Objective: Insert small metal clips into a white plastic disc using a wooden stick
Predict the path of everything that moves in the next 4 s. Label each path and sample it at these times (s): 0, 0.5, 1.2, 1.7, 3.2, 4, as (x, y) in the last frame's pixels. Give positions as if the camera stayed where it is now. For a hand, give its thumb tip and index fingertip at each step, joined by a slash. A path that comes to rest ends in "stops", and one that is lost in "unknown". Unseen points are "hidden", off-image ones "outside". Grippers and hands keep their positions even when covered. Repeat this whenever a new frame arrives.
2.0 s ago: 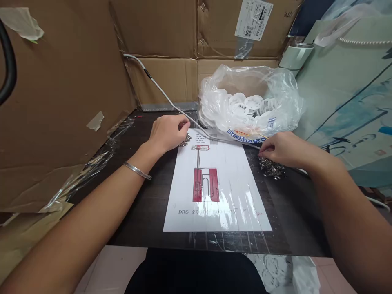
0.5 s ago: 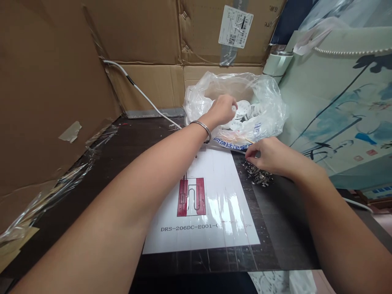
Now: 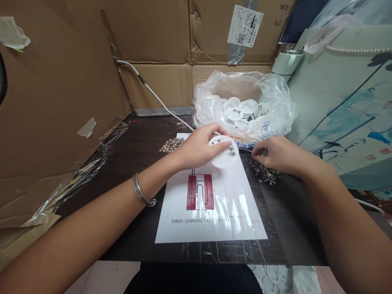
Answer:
white plastic disc: (224, 152) (201, 164) (195, 153) (194, 154) (198, 167) (197, 165)
wooden stick: (255, 139) (240, 141) (233, 148) (226, 150) hidden hidden
small metal clip: hidden (234, 160) (216, 166) (205, 170) hidden hidden
left hand: (231, 143)/(227, 141) (208, 155)/(201, 155) (202, 158)/(197, 151) (199, 148)/(204, 149) (200, 186)/(209, 167) (201, 185)/(210, 167)
right hand: (257, 158)/(253, 162) (237, 158)/(234, 162) (219, 164)/(217, 167) (210, 166)/(208, 169) (176, 143)/(176, 145) (174, 143)/(174, 143)

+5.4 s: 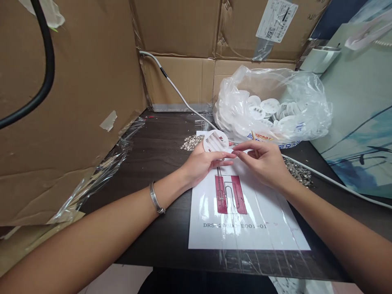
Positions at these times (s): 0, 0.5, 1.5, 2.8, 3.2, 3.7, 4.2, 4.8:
wooden stick: (253, 136) (249, 134) (248, 135) (246, 137) (236, 144) (233, 142) (237, 142) (235, 139)
left hand: (232, 156)/(227, 141) (232, 156)/(228, 145) (232, 149)/(228, 147) (226, 143)/(223, 143) (213, 127)/(220, 138) (202, 129)/(221, 133) (203, 127)/(221, 134) (219, 131)/(228, 143)
right hand: (236, 151)/(232, 150) (230, 149)/(229, 150) (232, 147)/(229, 150) (234, 151)/(228, 151) (228, 158)/(222, 158) (225, 161)/(223, 160) (227, 158)/(230, 162) (226, 151)/(230, 157)

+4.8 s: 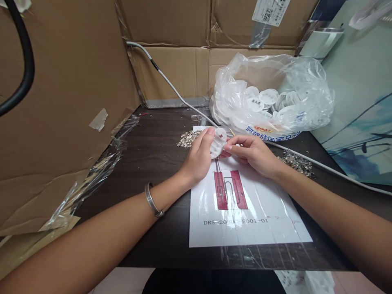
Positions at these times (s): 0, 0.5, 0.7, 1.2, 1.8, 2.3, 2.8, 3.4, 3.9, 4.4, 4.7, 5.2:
wooden stick: (233, 133) (235, 131) (235, 131) (236, 130) (235, 130) (235, 130) (248, 145) (246, 133) stops
left hand: (215, 125)/(225, 137) (220, 127)/(226, 142) (221, 127)/(227, 142) (209, 120)/(229, 132) (210, 121)/(232, 132) (208, 122)/(229, 132) (202, 124)/(223, 131) (208, 116)/(223, 137) (223, 132)/(225, 139) (230, 142)/(227, 139) (231, 143)/(227, 142) (234, 136)/(229, 144)
right hand: (224, 146)/(228, 152) (224, 145)/(230, 151) (223, 145)/(231, 151) (226, 141)/(228, 148) (226, 146)/(228, 152) (225, 144)/(227, 149) (248, 129)/(241, 119) (244, 126)/(251, 132) (242, 127)/(254, 128) (243, 125)/(256, 128) (239, 128)/(256, 128) (234, 130)/(250, 130)

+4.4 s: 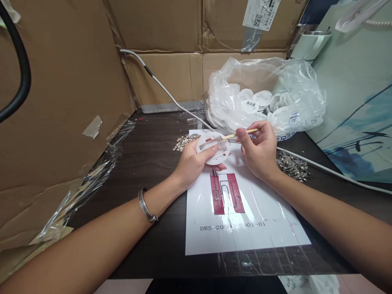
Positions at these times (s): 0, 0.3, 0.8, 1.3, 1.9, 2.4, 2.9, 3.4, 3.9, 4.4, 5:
wooden stick: (241, 134) (240, 134) (239, 135) (236, 137) (237, 137) (236, 137) (237, 138) (238, 136) (238, 137) (270, 137) (256, 135)
left hand: (224, 145)/(221, 143) (225, 147)/(222, 145) (227, 140)/(224, 148) (218, 132)/(216, 153) (225, 137)/(222, 149) (224, 138)/(221, 148) (218, 133)/(217, 150) (224, 138)/(219, 148) (223, 140)/(220, 146) (215, 135)/(214, 153) (212, 139)/(209, 160)
right hand: (236, 129)/(250, 130) (232, 131)/(250, 131) (228, 134)/(244, 133) (225, 136)/(242, 135) (223, 138)/(242, 135) (223, 138)/(241, 136) (226, 136)/(242, 135) (226, 135)/(243, 135) (226, 136)/(242, 135) (252, 125)/(243, 136) (230, 134)/(230, 143)

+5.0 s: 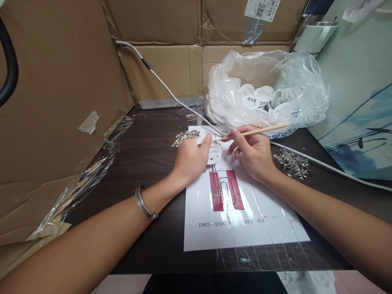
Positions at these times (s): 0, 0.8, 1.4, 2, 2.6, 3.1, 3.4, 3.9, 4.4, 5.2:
wooden stick: (256, 131) (251, 131) (246, 132) stops
left hand: (212, 135)/(208, 157) (212, 135)/(210, 156) (211, 136)/(210, 155) (211, 134)/(217, 147) (210, 135)/(209, 154) stops
right hand: (230, 130)/(229, 140) (227, 131)/(227, 139) (220, 135)/(222, 143) (226, 131)/(225, 140) (222, 136)/(218, 144) stops

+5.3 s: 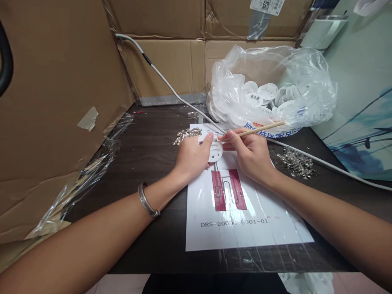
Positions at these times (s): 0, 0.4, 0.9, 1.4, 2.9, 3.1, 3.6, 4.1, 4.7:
white plastic disc: (211, 149) (211, 149) (205, 134) (211, 132) (205, 132) (203, 131) (210, 139) (209, 140) (210, 142)
wooden stick: (252, 131) (252, 134) (252, 137) (233, 154) (238, 146) (249, 137) (255, 138) (246, 136) (231, 138)
small metal clip: hidden hidden hidden hidden (213, 147) (221, 139) (225, 131) (222, 134) (220, 140)
left hand: (213, 134)/(212, 153) (213, 135)/(212, 153) (200, 115)/(211, 129) (203, 115)/(217, 123) (196, 113)/(212, 123) (198, 113)/(209, 127) (212, 120)/(213, 143) (218, 131)/(215, 139) (217, 136)/(214, 145)
right hand: (226, 133)/(221, 143) (226, 135)/(221, 144) (233, 133)/(229, 139) (219, 152)/(211, 154) (218, 150)/(215, 155) (222, 143)/(223, 148) (229, 136)/(228, 144) (225, 139)/(226, 143) (223, 145)/(226, 150)

